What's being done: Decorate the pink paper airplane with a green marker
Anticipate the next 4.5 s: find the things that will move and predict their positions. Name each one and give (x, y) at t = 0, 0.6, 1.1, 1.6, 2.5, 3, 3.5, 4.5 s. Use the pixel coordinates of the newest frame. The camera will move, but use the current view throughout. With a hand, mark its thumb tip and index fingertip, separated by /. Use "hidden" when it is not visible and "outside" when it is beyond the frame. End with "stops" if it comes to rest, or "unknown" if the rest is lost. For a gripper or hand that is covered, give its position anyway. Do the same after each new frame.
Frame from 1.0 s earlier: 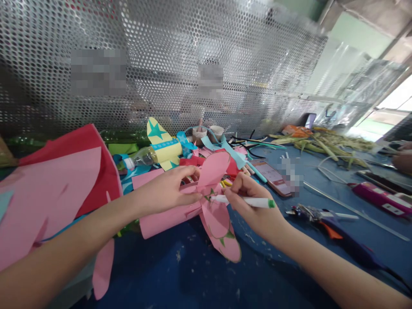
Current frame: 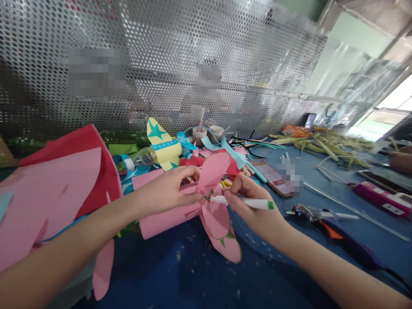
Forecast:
white marker with green end: (243, 202) (243, 202) (242, 202) (241, 202) (242, 201) (242, 201) (242, 186) (248, 192)
right hand: (224, 191)/(237, 201) (223, 193)/(238, 201) (223, 192)/(238, 201) (224, 192)/(237, 201) (224, 192)/(237, 201) (224, 192)/(237, 200) (243, 172)/(242, 187) (227, 186)/(239, 190)

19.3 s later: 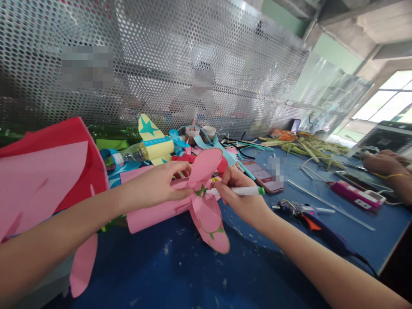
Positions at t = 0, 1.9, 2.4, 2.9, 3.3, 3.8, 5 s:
white marker with green end: (236, 191) (233, 192) (231, 193) (232, 194) (233, 195) (234, 194) (237, 203)
left hand: (199, 191)/(196, 179) (199, 190)/(196, 178) (192, 191)/(188, 182) (196, 192)/(193, 180) (197, 192)/(192, 181) (195, 190)/(193, 180) (196, 187)/(189, 179)

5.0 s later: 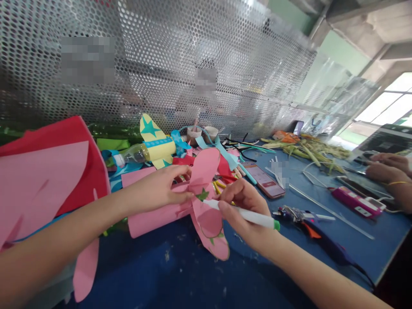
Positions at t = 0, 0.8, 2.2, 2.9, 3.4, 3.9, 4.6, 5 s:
white marker with green end: (241, 214) (236, 206) stops

